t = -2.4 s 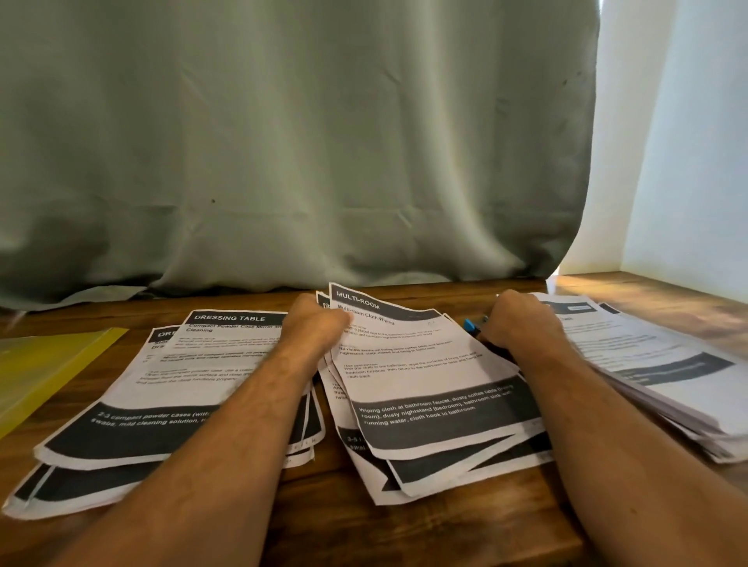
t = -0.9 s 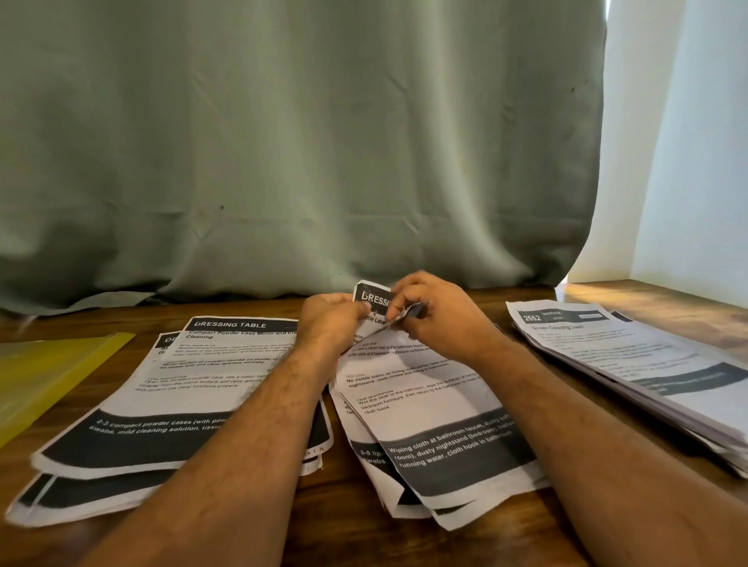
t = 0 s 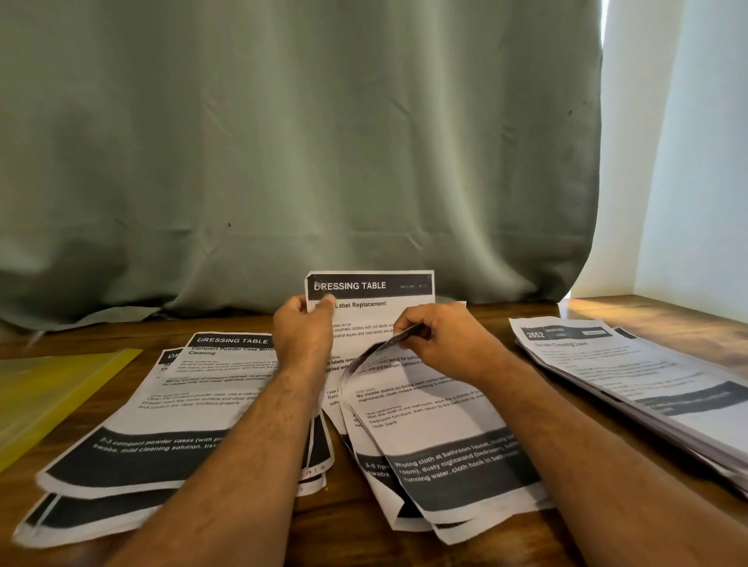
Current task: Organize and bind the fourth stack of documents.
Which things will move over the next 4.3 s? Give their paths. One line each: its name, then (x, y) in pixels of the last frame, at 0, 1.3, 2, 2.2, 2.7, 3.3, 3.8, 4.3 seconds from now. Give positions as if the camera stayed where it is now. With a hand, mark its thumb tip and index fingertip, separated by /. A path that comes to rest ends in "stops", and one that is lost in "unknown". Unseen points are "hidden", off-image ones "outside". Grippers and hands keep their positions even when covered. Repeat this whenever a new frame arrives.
bottle label replacement sheet: (368, 325) (385, 270) (313, 315) (318, 377) (304, 407) (293, 400) (290, 424) (284, 441)
multi-room cloth wiping sheets: (438, 421) (441, 398) stops
compact powder cleaning sheet: (181, 409) (181, 409) (181, 409) (181, 409) (184, 427) (170, 414) (159, 437) (160, 457)
left hand: (333, 305)/(333, 304) (334, 264)/(340, 244) (247, 264)/(262, 271) (199, 284)/(219, 320) (230, 375)/(182, 354) (165, 346)/(175, 353) (168, 347)/(173, 347) (182, 364)/(156, 353)
right hand: (403, 339)/(391, 335) (418, 250)/(407, 236) (315, 210)/(304, 212) (316, 296)/(308, 301) (290, 325)/(278, 329) (278, 310)/(275, 309) (259, 349)/(250, 348) (251, 369)/(238, 370)

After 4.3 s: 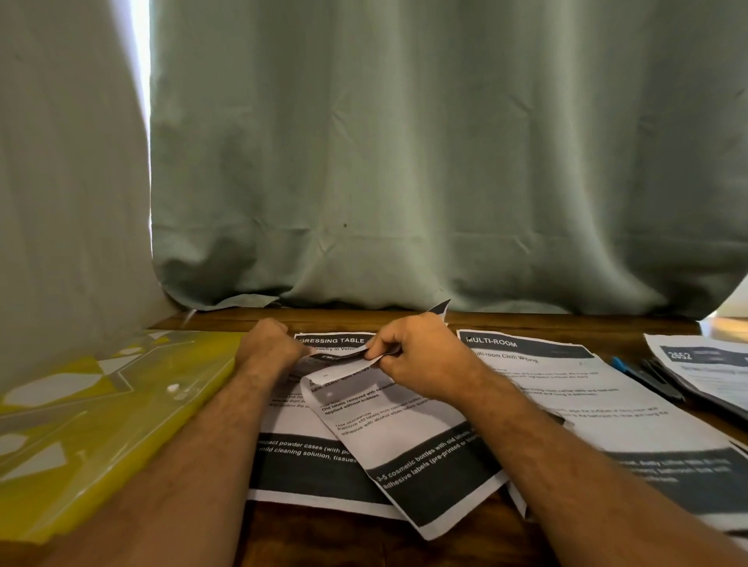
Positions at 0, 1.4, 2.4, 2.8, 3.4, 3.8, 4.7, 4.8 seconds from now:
bottle label replacement sheet: (407, 430) (397, 421) (394, 355) (393, 183) (535, 367) (541, 426) (586, 432) (601, 430)
compact powder cleaning sheet: (298, 427) (298, 419) (306, 399) (382, 418) (382, 418) (382, 418) (332, 431) (342, 440)
eyebrow pencil sharpening sheet: hidden (326, 264) (361, 228) (397, 66) (434, 391) (444, 427) (458, 451) (489, 457)
jewelry storage sheet: hidden (362, 303) (353, 242) (398, 320) (398, 320) (398, 320) (381, 346) (381, 347)
left hand: (311, 348)/(290, 336) (261, 252)/(259, 248) (290, 223)/(296, 217) (318, 66)/(319, 59) (451, 283)/(466, 293) (457, 342)/(473, 347) (452, 369)/(441, 375) (462, 372)/(436, 369)
right hand: (377, 359)/(365, 359) (380, 349)/(369, 349) (391, 253)/(385, 244) (433, 85)/(426, 75) (496, 243)/(494, 251) (503, 325)/(508, 331) (545, 307)/(532, 316) (555, 298)/(539, 307)

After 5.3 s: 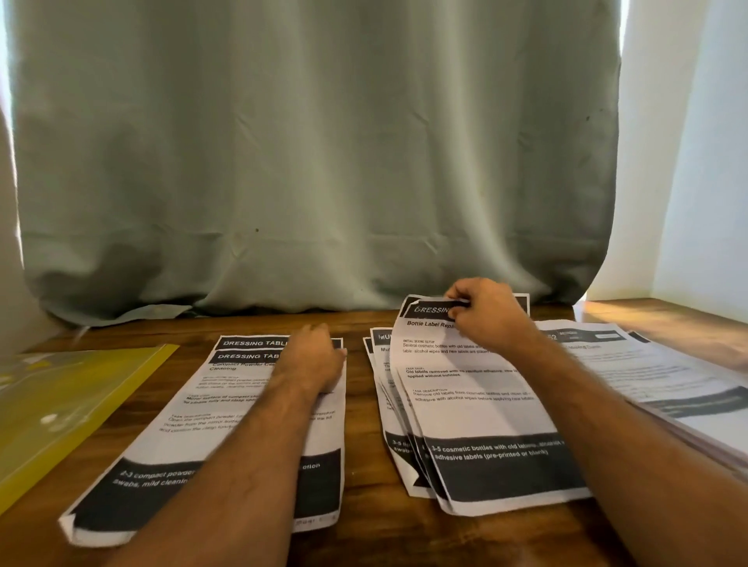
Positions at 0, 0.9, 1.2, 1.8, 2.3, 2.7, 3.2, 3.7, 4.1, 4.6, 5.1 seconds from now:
bottle label replacement sheet: (479, 403) (465, 421) (468, 436) (467, 433) (453, 418) (453, 414) (451, 418) (459, 420) (460, 410) (439, 294) (397, 288)
multi-room cloth wiping sheets: (383, 368) (401, 340) (401, 339) (405, 324) (414, 307) (410, 306) (398, 329) (433, 353) (463, 373) (502, 399) (502, 399)
lipstick tube cleaning sheet: (400, 450) (367, 430) (363, 426) (361, 416) (360, 406) (365, 391) (369, 412) (375, 319) (353, 268) (367, 152) (291, 301)
left hand: (351, 346)/(334, 334) (360, 340)/(362, 336) (350, 335)/(360, 333) (357, 324)/(359, 313) (374, 315)/(374, 318) (367, 307)/(378, 309) (392, 319)/(393, 312) (334, 271)/(337, 270) (293, 236)/(294, 227) (308, 132)/(320, 121) (316, 248)/(325, 241)
right hand: (458, 313)/(444, 312) (450, 337)/(436, 337) (441, 364)/(431, 362) (433, 356)/(414, 317) (426, 335)/(418, 291) (426, 333)/(413, 295) (417, 337)/(405, 318) (429, 338)/(416, 330) (437, 317)/(427, 293) (438, 174)/(425, 172) (383, 151)/(365, 143)

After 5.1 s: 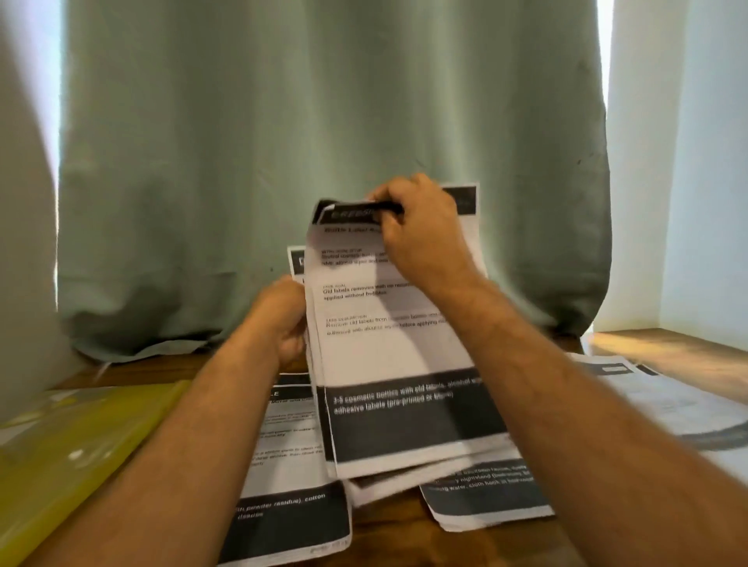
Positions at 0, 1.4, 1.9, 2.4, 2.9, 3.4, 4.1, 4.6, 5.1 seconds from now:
bottle label replacement sheet: (403, 327) (379, 437) (377, 423) (378, 433) (374, 468) (375, 476) (374, 473) (370, 468) (369, 442)
compact powder cleaning sheet: (280, 468) (280, 468) (280, 468) (280, 468) (255, 474) (265, 466) (266, 450) (258, 457) (256, 453)
lipstick tube cleaning sheet: (304, 339) (307, 406) (312, 468) (310, 472) hidden hidden hidden hidden hidden
jewelry storage sheet: (292, 379) (292, 379) (292, 379) (292, 379) (278, 379) (276, 359) (275, 330) (276, 321) (279, 299)
left hand: (327, 290)/(335, 282) (297, 341)/(314, 339) (335, 346)/(337, 333) (303, 323)/(322, 350) (297, 412)/(234, 404) (233, 366)/(231, 376) (206, 337)/(213, 341) (227, 328)/(222, 319) (232, 281)/(222, 285)
right hand: (388, 205)/(372, 197) (350, 339)/(345, 327) (353, 324)/(354, 301) (357, 340)/(351, 322) (344, 410)/(332, 405) (345, 414)/(334, 407) (343, 402)/(332, 399) (339, 390)/(328, 390) (350, 341)/(336, 341)

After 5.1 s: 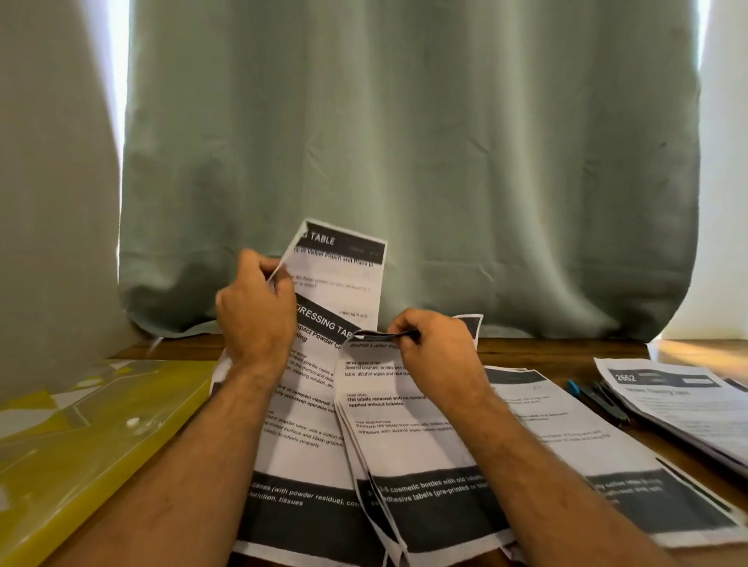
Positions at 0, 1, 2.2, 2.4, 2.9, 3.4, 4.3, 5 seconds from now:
bottle label replacement sheet: (421, 438) (474, 248) (467, 427) (469, 427) (474, 427) (481, 421) (485, 432) (522, 436)
compact powder cleaning sheet: (306, 438) (294, 477) (294, 477) (294, 477) (294, 477) (294, 477) (294, 477) (302, 482)
jewelry storage sheet: (333, 281) (366, 236) (405, 316) (394, 324) (423, 468) (451, 474) hidden hidden
left hand: (286, 260)/(276, 264) (375, 185)/(392, 178) (374, 317)/(394, 316) (380, 311)/(405, 320) (417, 332)/(414, 317) (420, 327)/(424, 316) (422, 320)/(427, 313) (430, 428)/(438, 396)
right hand: (403, 330)/(388, 329) (461, 99)/(449, 95) (440, 318)/(430, 313) (441, 316)/(435, 293) (432, 335)/(437, 279) (433, 333)/(440, 273) (443, 312)/(438, 276) (495, 317)/(490, 302)

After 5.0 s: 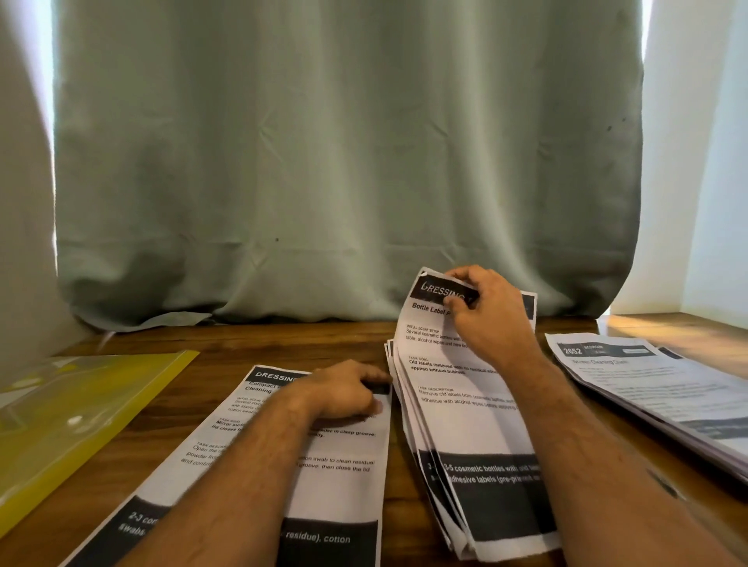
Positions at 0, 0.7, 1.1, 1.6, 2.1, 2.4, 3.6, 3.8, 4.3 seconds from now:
bottle label replacement sheet: (473, 409) (489, 430) (482, 434) (481, 442) (481, 437) (482, 433) (484, 429) (483, 421) (489, 356)
multi-room cloth wiping sheets: (393, 357) (393, 357) (422, 338) (433, 334) (434, 314) (435, 312) (403, 384) (421, 316) (407, 328)
compact powder cleaning sheet: (257, 468) (273, 443) stops
serum transfer sheet: hidden hidden hidden hidden (372, 312) (383, 312) (408, 293) (408, 284) (378, 178)
left hand: (388, 407)/(397, 376) (393, 366)/(392, 357) (412, 354)/(398, 332) (374, 338)/(383, 334) (382, 325)/(378, 324) (397, 330)/(395, 318) (348, 255)/(365, 271) (357, 259)/(367, 266) (297, 133)/(311, 142)
right hand: (448, 297)/(444, 282) (473, 350)/(464, 351) (464, 349)/(454, 353) (462, 363)/(450, 357) (454, 344)/(440, 304) (448, 343)/(449, 275) (459, 345)/(453, 335) (454, 333)/(452, 309) (465, 227)/(457, 231)

